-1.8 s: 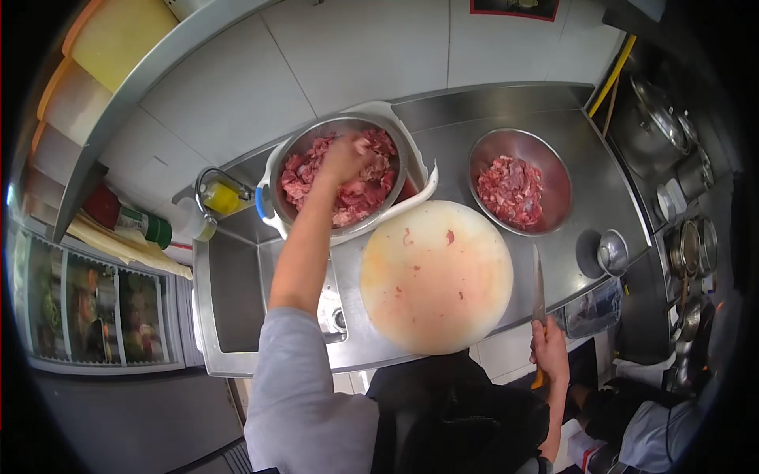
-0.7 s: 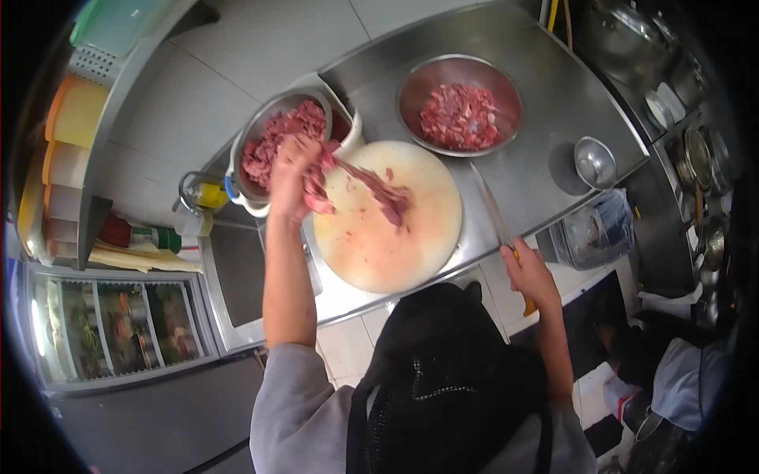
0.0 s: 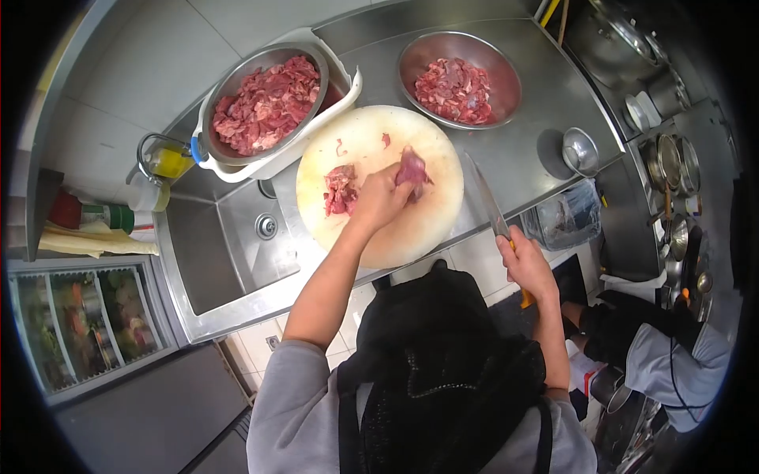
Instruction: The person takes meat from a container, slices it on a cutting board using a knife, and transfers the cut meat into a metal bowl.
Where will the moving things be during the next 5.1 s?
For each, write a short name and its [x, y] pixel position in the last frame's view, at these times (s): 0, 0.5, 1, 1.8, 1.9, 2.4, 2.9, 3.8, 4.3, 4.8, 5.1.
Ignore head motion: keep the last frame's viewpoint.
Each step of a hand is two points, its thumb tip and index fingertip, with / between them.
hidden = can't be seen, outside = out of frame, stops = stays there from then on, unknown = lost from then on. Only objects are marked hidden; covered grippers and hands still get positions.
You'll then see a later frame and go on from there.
long knife with yellow handle: [499, 225] [508, 229] [468, 216] [474, 197] [468, 201] [446, 204] [438, 198] [476, 227] [447, 220] [439, 220] [461, 239]
handful of dark red raw meat: [403, 178] [416, 187] [417, 185] [420, 180] [421, 181] [417, 181] [411, 180] [401, 192] [404, 185] stops
left hand: [409, 183]/[412, 179] [439, 200]/[406, 169] [411, 199]/[406, 189] [434, 188]/[429, 177] [430, 194]/[422, 175] [423, 190]/[418, 180] [417, 193]/[412, 183] [392, 186]/[383, 178] [403, 198]/[397, 188] [401, 197]/[397, 190] [389, 206]/[387, 197]
right hand: [500, 239]/[508, 248] [507, 243]/[512, 252] [471, 228]/[479, 228] [478, 211]/[486, 215] [476, 215]/[485, 217] [461, 224]/[461, 219] [452, 215]/[455, 210] [483, 241]/[492, 238] [458, 232]/[467, 231] [447, 227]/[453, 225] [473, 251]/[482, 248]

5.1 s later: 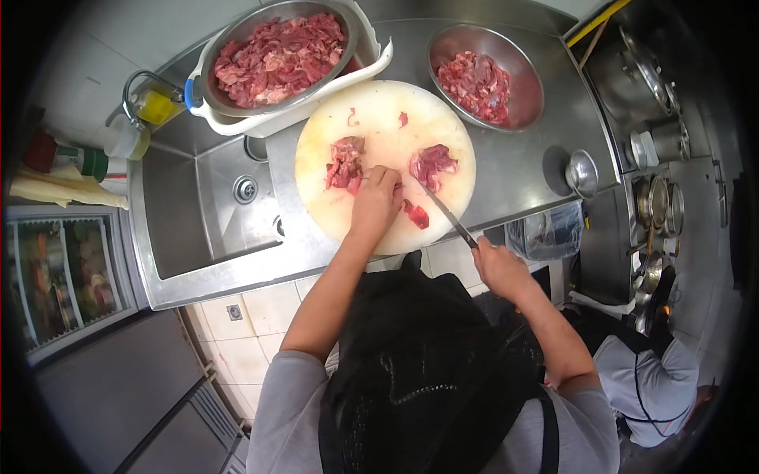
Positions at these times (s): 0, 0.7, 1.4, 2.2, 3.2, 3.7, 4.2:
long knife with yellow handle: [466, 237] [456, 213] [468, 216] [440, 224] [403, 277] [430, 269] [421, 239]
handful of dark red raw meat: [420, 172] [424, 166] [418, 173] [392, 177] [389, 177] [399, 176] [408, 175]
left hand: [397, 190]/[397, 181] [337, 127]/[331, 122] [359, 181]/[365, 168] [379, 209]/[369, 183] [355, 179]/[355, 156] [384, 156]/[377, 144] [380, 201]/[378, 172]
right hand: [477, 252]/[484, 250] [463, 227]/[470, 225] [475, 231]/[479, 234] [437, 240]/[445, 244] [408, 293]/[416, 297] [431, 288]/[439, 295] [421, 256]/[430, 259]

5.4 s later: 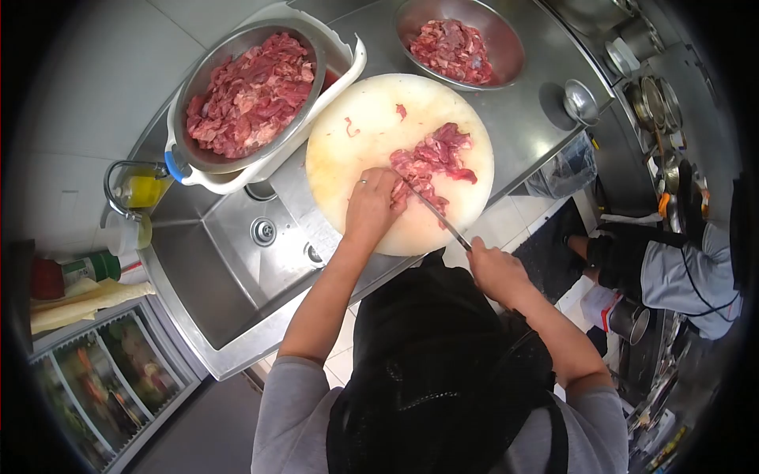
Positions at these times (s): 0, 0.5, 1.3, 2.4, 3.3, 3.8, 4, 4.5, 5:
long knife with yellow handle: [460, 239] [482, 188] [440, 174] [555, 142] [531, 167] [539, 176] [535, 176] [528, 171] [533, 178]
handful of dark red raw meat: [425, 167] [423, 158] [381, 159] [449, 52] stops
long pink strip of raw meat: hidden hidden hidden hidden hidden hidden [241, 123] [209, 69] [399, 155]
left hand: [399, 194]/[396, 181] [372, 170]/[357, 152] [405, 123]/[388, 120] [428, 118]/[422, 115] [421, 170]/[422, 160] [294, 75]/[256, 50] [272, 123]/[239, 102] [225, 70]/[221, 60] [393, 150]/[385, 139]
right hand: [473, 256]/[480, 254] [492, 204]/[501, 201] [449, 185]/[454, 179] [559, 153]/[556, 162] [531, 181]/[527, 187] [538, 187]/[537, 199] [532, 190]/[533, 202] [526, 181]/[527, 192] [534, 190]/[534, 199]

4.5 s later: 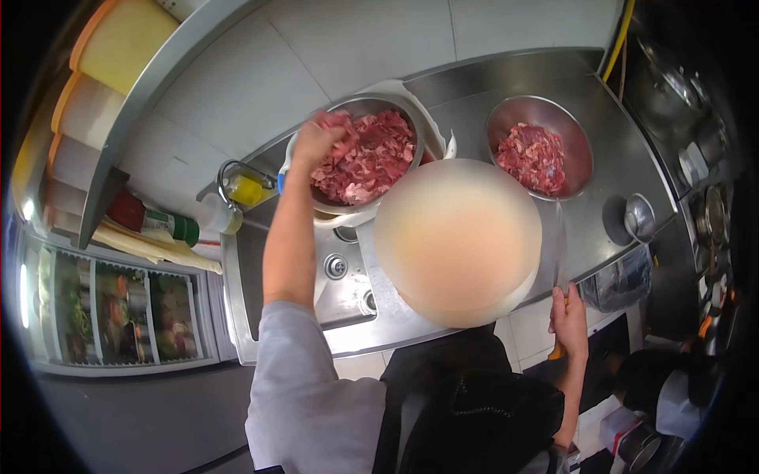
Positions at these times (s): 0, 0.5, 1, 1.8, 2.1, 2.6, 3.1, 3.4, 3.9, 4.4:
long knife with yellow handle: [561, 280] [564, 287] [571, 295] [557, 294] [523, 300] [522, 303] [508, 270] [511, 276] [521, 302] [515, 289]
long pink strip of raw meat: [333, 128] [463, 243] [464, 227] [465, 274] [457, 277] [462, 274] [459, 271] [455, 268] [457, 272] [457, 276]
left hand: [345, 134]/[343, 124] [458, 238]/[454, 227] [463, 206]/[453, 197] [433, 277]/[426, 261] [490, 285]/[490, 268] [501, 278]/[500, 264] [497, 270]/[497, 261] [494, 267]/[493, 258] [494, 272]/[493, 261] [494, 279]/[494, 268]
right hand: [556, 288]/[556, 299] [561, 298]/[561, 306] [567, 307]/[568, 313] [556, 299]/[558, 306] [527, 314]/[532, 314] [527, 319]/[533, 319] [520, 293]/[522, 289] [519, 294]/[523, 294] [523, 313]/[527, 311] [523, 308]/[526, 303]

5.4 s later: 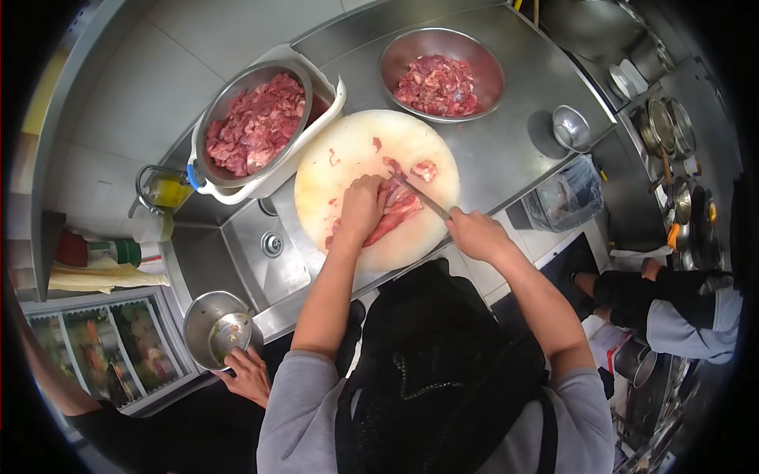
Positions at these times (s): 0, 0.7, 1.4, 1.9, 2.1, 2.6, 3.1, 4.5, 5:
long knife with yellow handle: [441, 212] [435, 205] [474, 224] [447, 224] [436, 237] [432, 233] [416, 217] [464, 217] [465, 217]
long pink strip of raw meat: [382, 213] [377, 214] [379, 220] [374, 217] [369, 222] [362, 222] [360, 221] [378, 224] [376, 224]
left hand: [385, 192]/[382, 186] [397, 189]/[395, 184] [369, 171]/[365, 152] [395, 219]/[387, 204] [402, 218]/[398, 205] [395, 216]/[390, 206] [393, 218]/[390, 206] [358, 230]/[350, 224] [344, 177]/[340, 173]
right hand: [452, 222]/[458, 222] [446, 216]/[455, 217] [485, 238]/[495, 235] [452, 237]/[463, 235] [445, 252]/[456, 248] [441, 247]/[446, 243] [426, 233]/[433, 230] [470, 232]/[479, 231] [471, 235]/[480, 232]

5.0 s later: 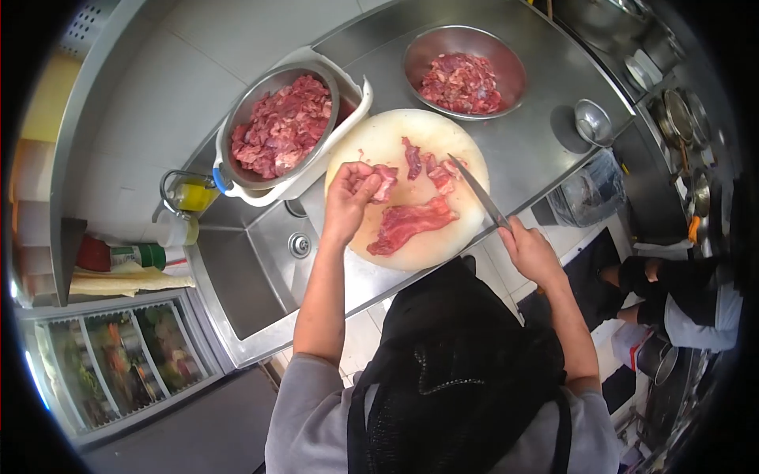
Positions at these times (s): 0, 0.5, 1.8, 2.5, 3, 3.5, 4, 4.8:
long knife with yellow handle: [496, 214] [496, 223] [443, 224] [454, 236] [436, 213] [448, 223] [473, 249] [494, 199]
left hand: [377, 176]/[372, 172] [432, 231]/[426, 212] [428, 227]/[427, 213] [429, 220]/[427, 210] [426, 214]/[424, 207] [427, 217]/[427, 210] [425, 218]/[423, 211] [416, 174]/[412, 165]
right hand: [502, 232]/[511, 228] [502, 244]/[512, 239] [457, 247]/[459, 241] [467, 253]/[467, 246] [455, 235]/[454, 228] [470, 248]/[468, 239] [485, 266]/[489, 261] [503, 212]/[511, 211]

